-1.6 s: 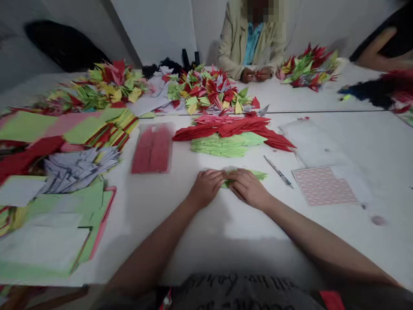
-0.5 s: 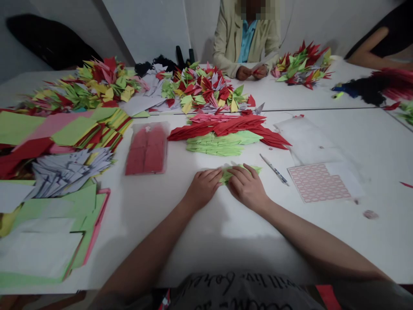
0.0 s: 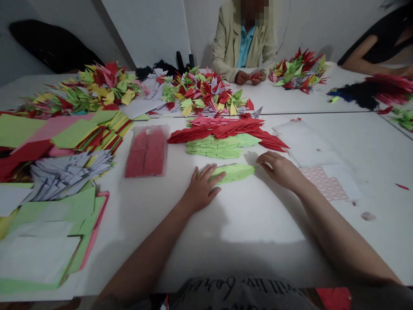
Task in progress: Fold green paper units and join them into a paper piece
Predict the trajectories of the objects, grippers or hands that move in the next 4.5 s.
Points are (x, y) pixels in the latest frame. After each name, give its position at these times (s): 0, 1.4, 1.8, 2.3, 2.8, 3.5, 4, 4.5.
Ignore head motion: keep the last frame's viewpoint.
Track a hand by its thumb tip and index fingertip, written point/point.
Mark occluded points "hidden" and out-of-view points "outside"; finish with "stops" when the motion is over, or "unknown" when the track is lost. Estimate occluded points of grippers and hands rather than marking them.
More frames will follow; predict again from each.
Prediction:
white translucent sticker backing sheet: (319, 157) (319, 157) (319, 157) (319, 157) (319, 156) (351, 136) (392, 111) hidden
left hand: (219, 188)/(224, 173) (226, 202)/(220, 172) (225, 198)/(221, 171) unknown
right hand: (264, 164)/(257, 162) (220, 195)/(219, 169) (266, 158)/(261, 148) unknown

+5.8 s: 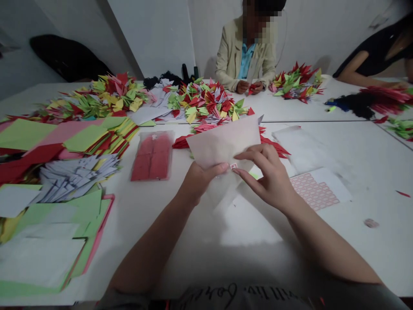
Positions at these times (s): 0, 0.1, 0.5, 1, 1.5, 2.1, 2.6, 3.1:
white translucent sticker backing sheet: (226, 157) (227, 159) (230, 169) (230, 172) (227, 170) (226, 173) stops
left hand: (229, 164)/(228, 156) (230, 166)/(229, 159) (230, 171)/(230, 172) (230, 175)/(228, 180) (228, 172)/(224, 180) (229, 178)/(212, 188) (230, 177)/(225, 184) (226, 170)/(227, 178)
right hand: (239, 172)/(236, 160) (239, 175)/(233, 164) (238, 181)/(235, 177) (238, 183)/(236, 179) (240, 183)/(238, 180) (237, 184)/(234, 181) (240, 185)/(238, 183) (245, 189)/(242, 187)

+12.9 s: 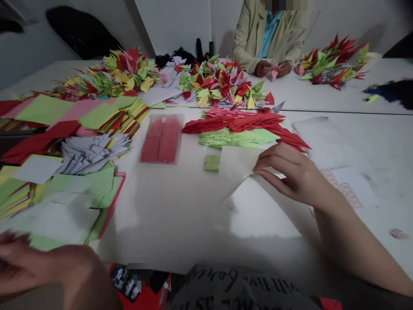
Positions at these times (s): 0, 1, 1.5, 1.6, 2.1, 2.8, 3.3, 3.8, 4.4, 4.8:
white translucent sticker backing sheet: (237, 174) (249, 160) (246, 160) (246, 160) (263, 151) (262, 142) (263, 134) (263, 136) (261, 131) (263, 131)
right hand: (260, 175)/(256, 172) (276, 162)/(272, 160) (273, 163)/(269, 161) (274, 163)/(269, 160) (283, 156)/(282, 151) (292, 148)/(300, 126) (283, 148)/(282, 137) (286, 146)/(287, 140) (279, 151)/(281, 142) (278, 151)/(282, 146)

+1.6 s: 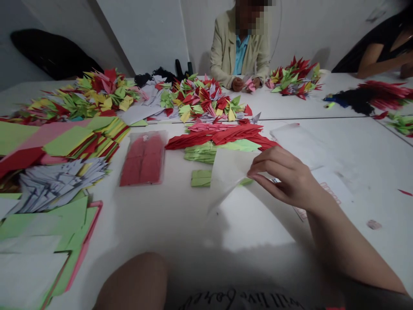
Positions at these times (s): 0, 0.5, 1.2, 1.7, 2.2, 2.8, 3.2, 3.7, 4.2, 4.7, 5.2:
white translucent sticker backing sheet: (230, 178) (244, 168) (241, 161) (241, 153) (242, 154) (239, 150) (241, 150) (245, 157) (244, 155) (247, 151) (240, 148)
right hand: (256, 179)/(251, 177) (263, 171)/(261, 168) (269, 164)/(271, 147) (262, 164)/(258, 156) (264, 162)/(264, 157) (259, 167)/(258, 160) (258, 168)/(260, 163) (261, 169)/(264, 168) (265, 165)/(267, 166) (267, 165)/(270, 162) (259, 168)/(260, 162)

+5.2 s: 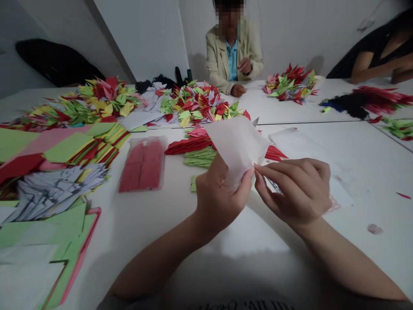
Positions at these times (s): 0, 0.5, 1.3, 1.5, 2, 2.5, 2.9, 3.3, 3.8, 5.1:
white translucent sticker backing sheet: (239, 155) (241, 159) (240, 164) (242, 162) (242, 166) (235, 159) (239, 153) (239, 155) (244, 157) (235, 161)
left hand: (252, 173)/(241, 160) (253, 176)/(243, 167) (257, 178)/(246, 165) (254, 172)/(245, 159) (252, 171)/(250, 161) (250, 166)/(246, 155) (257, 168)/(251, 158) (258, 170)/(251, 162) (255, 169)/(251, 168) (233, 183)/(224, 169)
right hand: (258, 175)/(258, 169) (259, 174)/(263, 176) (266, 171)/(266, 171) (272, 165)/(271, 166) (264, 172)/(266, 168) (255, 175)/(255, 163) (264, 174)/(265, 170) (263, 176)/(266, 173) (263, 184)/(261, 179) (261, 181)/(264, 181)

